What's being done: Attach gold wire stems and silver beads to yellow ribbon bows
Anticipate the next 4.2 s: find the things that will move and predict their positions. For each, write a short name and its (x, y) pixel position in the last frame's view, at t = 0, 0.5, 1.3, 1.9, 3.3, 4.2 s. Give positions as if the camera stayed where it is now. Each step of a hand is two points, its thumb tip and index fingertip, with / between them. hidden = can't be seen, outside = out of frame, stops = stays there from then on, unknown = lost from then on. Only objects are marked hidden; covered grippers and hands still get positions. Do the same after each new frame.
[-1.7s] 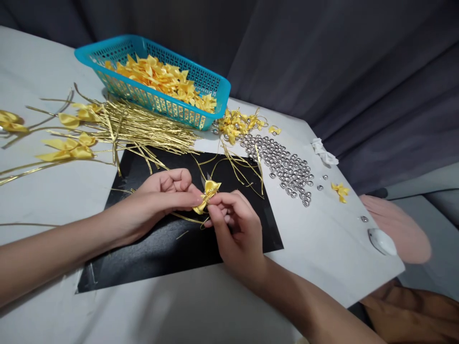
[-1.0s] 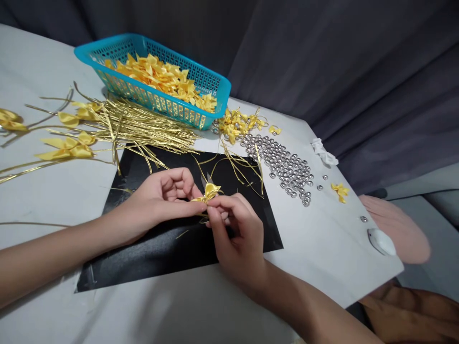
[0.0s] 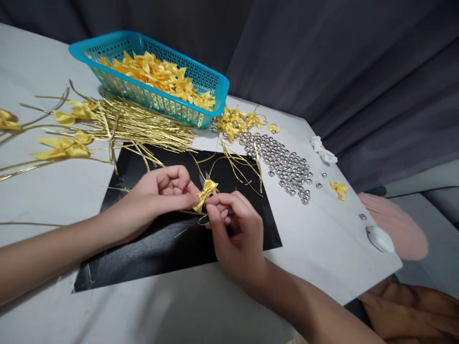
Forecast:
left hand: (203, 199)/(177, 192) (206, 197)/(177, 191) (207, 202)/(176, 195) (205, 207)/(195, 201) (200, 203)/(203, 201) (197, 204)/(199, 210)

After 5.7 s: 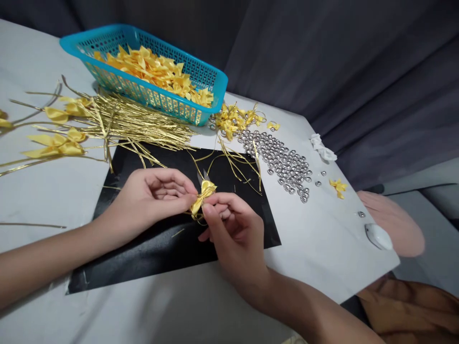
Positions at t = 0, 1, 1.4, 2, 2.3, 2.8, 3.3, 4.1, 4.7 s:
yellow ribbon bow: (204, 195) (203, 197) (204, 197) (201, 192) (201, 192) (203, 198) (196, 184) (193, 181) (191, 178)
gold wire stem: (196, 216) (195, 218) (196, 220) (193, 214) (195, 215) (195, 216) (201, 212) (224, 187) (221, 189)
left hand: (196, 200)/(196, 199) (194, 205)/(193, 206) (191, 207)/(193, 212) (186, 197)/(189, 203) (188, 198)/(192, 201) (191, 204)/(195, 210) (182, 188)/(188, 188) (181, 185)/(187, 187) (179, 184)/(184, 184)
right hand: (204, 203)/(202, 206) (203, 207)/(203, 208) (202, 210)/(202, 210) (200, 211)/(200, 205) (201, 209)/(201, 208) (200, 210)/(202, 207) (209, 213)/(203, 209) (247, 180)/(245, 187) (241, 186)/(239, 188)

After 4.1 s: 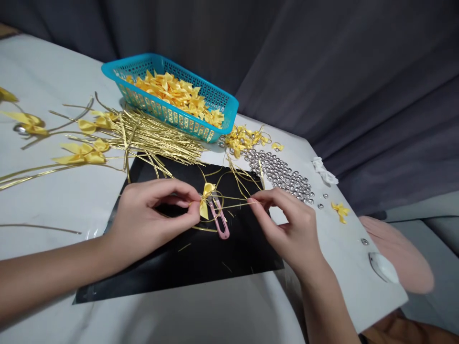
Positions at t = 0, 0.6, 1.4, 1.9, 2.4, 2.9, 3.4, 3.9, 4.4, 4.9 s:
gold wire stem: (233, 206) (230, 208) (241, 231) (246, 229) (245, 221) (232, 218) (244, 214) (240, 214) (236, 211) (216, 224)
left hand: (193, 201)/(200, 204) (192, 200)/(197, 201) (195, 204)/(198, 206) (198, 209)/(202, 212) (198, 207)/(200, 212) (195, 210)/(200, 216) stops
right hand: (255, 201)/(252, 207) (248, 205)/(245, 207) (257, 209)/(251, 215) (262, 204)/(257, 189) (262, 218)/(274, 216) (240, 209)/(242, 217) (272, 201)/(280, 222) (255, 207)/(281, 219) (253, 199)/(262, 197) (221, 227)/(212, 221)

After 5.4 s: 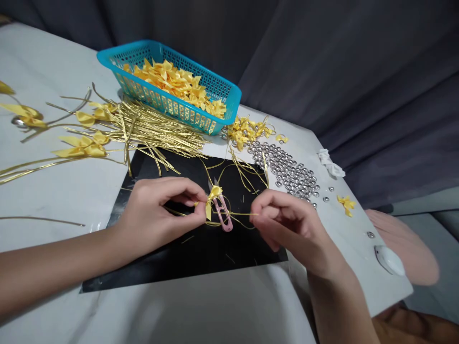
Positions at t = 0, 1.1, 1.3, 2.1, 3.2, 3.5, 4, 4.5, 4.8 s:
yellow ribbon bow: (212, 198) (212, 198) (212, 198) (214, 199) (207, 188) (205, 186) (210, 191) (213, 200) (213, 200)
gold wire stem: (240, 214) (240, 212) (243, 210) (209, 222) (215, 222) (242, 210) (216, 221) (218, 230) (218, 230)
left hand: (199, 202)/(205, 207) (200, 202)/(206, 208) (199, 202)/(205, 209) (200, 205)/(205, 210) (198, 195)/(198, 198) (197, 192)/(196, 193) (199, 197)/(200, 200) (202, 204)/(207, 205) (201, 204)/(206, 205)
right hand: (249, 214)/(254, 225) (259, 210)/(257, 216) (262, 208)/(261, 215) (215, 216)/(210, 219) (232, 213)/(227, 229) (280, 194)/(277, 200) (223, 211)/(224, 227) (226, 214)/(217, 224) (225, 216)/(218, 226)

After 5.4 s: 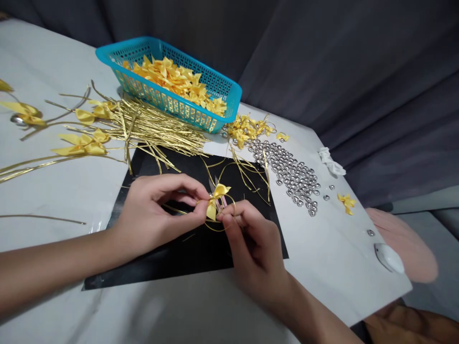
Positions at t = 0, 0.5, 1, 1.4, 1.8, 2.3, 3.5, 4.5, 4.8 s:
gold wire stem: (220, 229) (222, 226) (226, 223) (226, 225) (226, 225) (230, 232) (226, 232) (215, 226) (208, 220)
left hand: (204, 204)/(208, 206) (212, 205)/(213, 201) (214, 209)/(213, 203) (211, 209)/(213, 206) (208, 207)/(212, 208) (207, 209)/(213, 200) (210, 211)/(216, 209) (209, 201)/(216, 200) (209, 197)/(214, 196)
right hand: (228, 216)/(220, 228) (228, 213)/(223, 227) (228, 216)/(225, 231) (226, 218)/(222, 228) (224, 221)/(220, 231) (224, 225)/(216, 226) (223, 222)/(214, 228) (228, 218)/(216, 217) (229, 219)/(215, 218)

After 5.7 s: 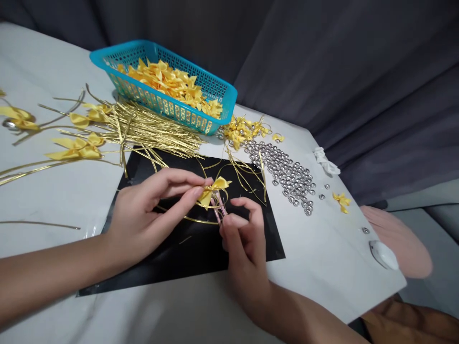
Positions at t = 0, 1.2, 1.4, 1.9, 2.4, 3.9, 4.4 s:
yellow ribbon bow: (213, 190) (225, 213) (224, 214) (220, 220) (221, 209) (218, 205) (218, 216)
gold wire stem: (204, 222) (214, 244) (213, 244) (211, 243) (212, 238) (215, 235) (212, 231)
left hand: (197, 195)/(200, 185) (207, 215)/(215, 218) (205, 215)/(213, 218) (204, 217)/(209, 222) (206, 215)/(217, 220) (206, 213)/(213, 214) (204, 210)/(212, 213)
right hand: (232, 214)/(230, 208) (214, 223)/(214, 225) (214, 224)/(212, 227) (211, 223)/(210, 224) (212, 216)/(213, 227) (214, 212)/(214, 218) (220, 208)/(214, 212)

